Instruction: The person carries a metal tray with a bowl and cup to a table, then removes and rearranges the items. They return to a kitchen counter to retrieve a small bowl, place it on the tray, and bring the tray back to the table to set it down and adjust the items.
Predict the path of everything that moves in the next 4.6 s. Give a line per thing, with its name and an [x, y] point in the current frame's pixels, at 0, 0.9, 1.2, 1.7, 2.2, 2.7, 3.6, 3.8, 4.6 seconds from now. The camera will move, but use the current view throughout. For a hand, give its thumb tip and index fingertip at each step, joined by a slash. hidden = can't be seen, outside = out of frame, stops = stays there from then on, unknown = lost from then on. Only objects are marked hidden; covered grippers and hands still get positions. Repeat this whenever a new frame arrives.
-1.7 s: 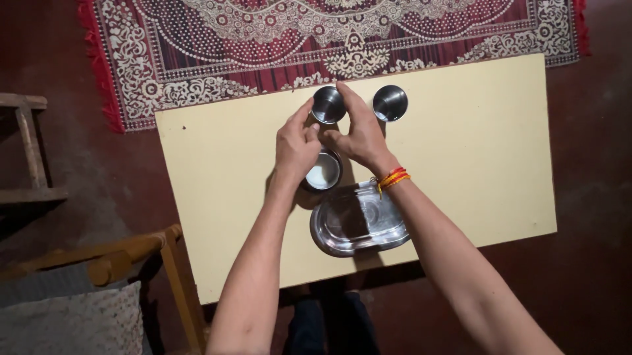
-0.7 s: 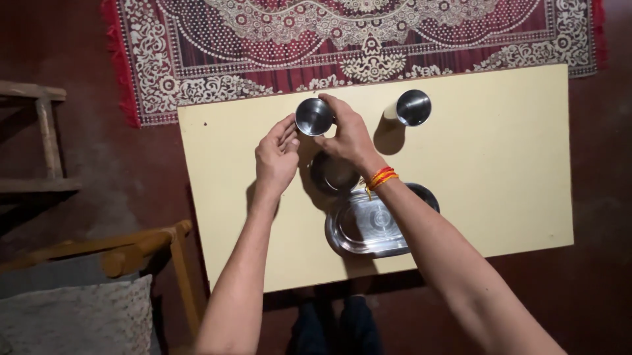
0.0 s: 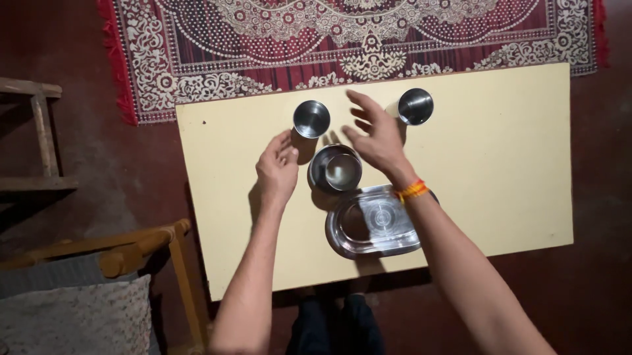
steel tumbler: [311, 119] [311, 119] [311, 119] [311, 119] [299, 120] [285, 130] stops
small steel pot of milk: [336, 170] [321, 175] [310, 179] [309, 177] [309, 177] [309, 177] [293, 173] [294, 185] [294, 185]
left hand: [293, 150]/[286, 130] [296, 182]/[294, 171] [285, 187]/[283, 177] [280, 152]/[274, 143] [287, 136]/[279, 121] [275, 150]/[266, 136] [267, 184]/[261, 175] [272, 205]/[270, 201] [381, 179]/[373, 151]
right hand: [343, 128]/[348, 91] [343, 178]/[340, 163] [333, 182]/[329, 166] [330, 153]/[335, 116] [314, 144]/[312, 111] [329, 141]/[326, 118] [321, 175]/[318, 157] [339, 177]/[338, 159] [413, 155]/[430, 133]

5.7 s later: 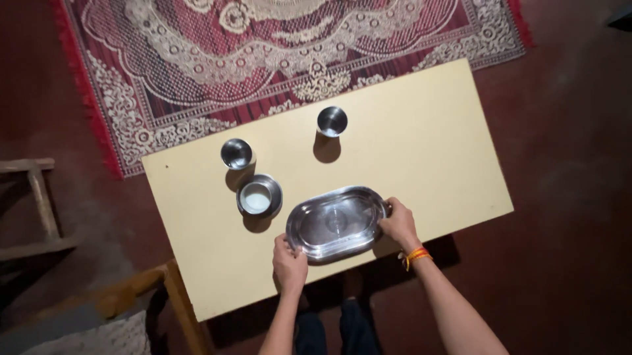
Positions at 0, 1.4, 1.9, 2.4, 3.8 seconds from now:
oval steel tray: [337, 224] [359, 225] [390, 238] [453, 258] outside
left hand: [299, 247]/[288, 235] [299, 241]/[282, 219] [309, 247]/[295, 219] [327, 230]/[313, 187] outside/[584, 339]
right hand: [380, 218]/[384, 205] [426, 227]/[431, 206] [481, 244]/[484, 216] [595, 312]/[595, 261] outside

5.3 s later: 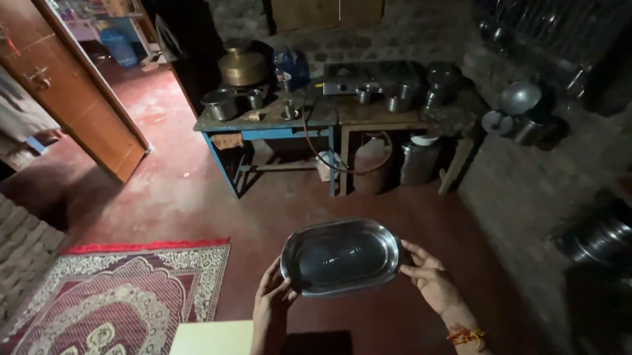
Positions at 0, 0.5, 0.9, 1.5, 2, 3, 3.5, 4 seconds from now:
oval steel tray: [342, 256] [343, 233] [353, 210] [380, 163] [376, 139] [357, 96] [362, 90] [359, 90]
left hand: [286, 279]/[283, 257] [293, 247]/[290, 226] [304, 217]/[303, 200] [340, 173]/[335, 159] [342, 142]/[337, 134] [325, 99]/[323, 93] [334, 90]/[330, 89] [329, 88]/[329, 89]
right hand: [405, 269]/[400, 243] [400, 255]/[404, 226] [406, 226]/[409, 204] [428, 178]/[428, 160] [420, 151]/[421, 138] [393, 106]/[397, 96] [395, 97]/[396, 89] [390, 98]/[390, 92]

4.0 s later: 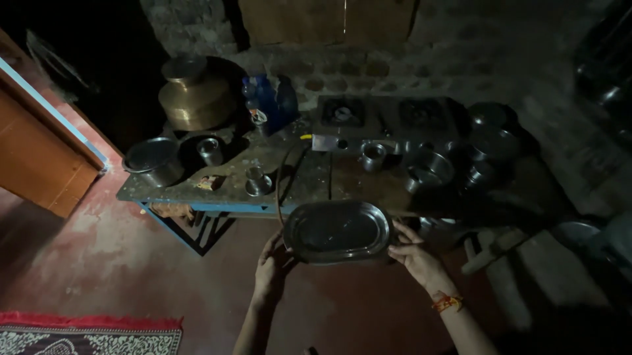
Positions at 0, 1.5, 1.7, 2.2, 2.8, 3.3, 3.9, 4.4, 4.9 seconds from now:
oval steel tray: [338, 232] [320, 178] [322, 179] [323, 186] [325, 191] [328, 195] [329, 201] [332, 197] [332, 197]
steel cup of tea: [257, 178] [257, 178] [257, 178] [257, 178] [257, 178] [257, 178] [257, 178] [257, 178] [286, 182]
left hand: [279, 245]/[283, 229] [294, 199]/[296, 199] [301, 200]/[301, 202] [316, 210]/[312, 210] [320, 209]/[316, 208] [327, 216]/[320, 215] [326, 216]/[317, 218] [296, 192]/[281, 191] [295, 182]/[277, 182]
right hand: [393, 247]/[394, 222] [344, 156]/[340, 151] [342, 156]/[337, 151] [338, 162]/[330, 158] [338, 172]/[331, 165] [339, 178]/[332, 168] [339, 176]/[336, 168] [306, 177]/[300, 164] [296, 187]/[287, 169]

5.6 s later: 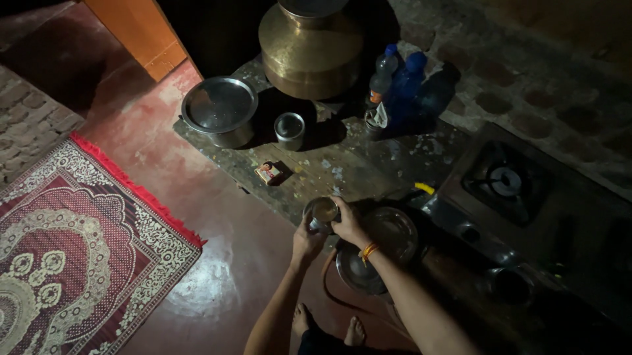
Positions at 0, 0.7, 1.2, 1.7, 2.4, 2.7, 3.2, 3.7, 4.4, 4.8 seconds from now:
steel cup of tea: [323, 212] [359, 210] [414, 224] [422, 241] [416, 251] [414, 251] [403, 238] stops
small shallow steel bowl: [317, 218] [317, 218] [317, 218] [317, 218] [317, 218] [317, 218] [317, 218] [317, 218] [327, 213] [333, 214]
left hand: [327, 228]/[316, 208] [353, 227]/[340, 203] [387, 239]/[385, 213] [413, 256]/[396, 231] [408, 272]/[391, 240] [407, 273]/[389, 241] [374, 273]/[360, 240] [347, 246]/[319, 227] [331, 235]/[308, 218] [335, 233]/[316, 219]
right hand: [333, 220]/[331, 195] [356, 215]/[357, 190] [405, 227]/[403, 200] [412, 240]/[410, 215] [413, 256]/[408, 225] [417, 256]/[412, 225] [398, 249]/[407, 217] [353, 230]/[355, 200] [342, 211]/[335, 196] [353, 213]/[340, 201]

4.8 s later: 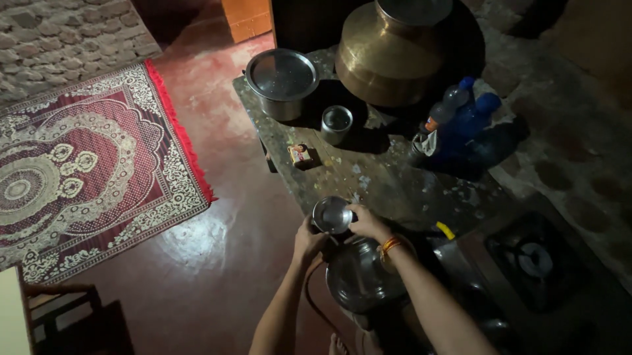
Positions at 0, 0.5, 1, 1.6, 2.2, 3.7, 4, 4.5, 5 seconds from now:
small shallow steel bowl: [333, 215] [338, 214] [333, 211] [335, 221] [327, 244] [336, 265] stops
left hand: [327, 233]/[316, 213] [333, 231]/[327, 218] [331, 227]/[322, 210] [325, 243]/[318, 221] [309, 257]/[303, 245] [332, 288]/[324, 266] [343, 281]/[335, 255] [376, 272]/[365, 241] [378, 273]/[369, 245]
right hand: [352, 223]/[346, 208] [355, 225]/[346, 211] [353, 218]/[349, 200] [357, 228]/[353, 205] [350, 255]/[344, 232] [359, 291]/[354, 267] [372, 276]/[381, 266] [379, 258]/[390, 231] [385, 258]/[394, 231]

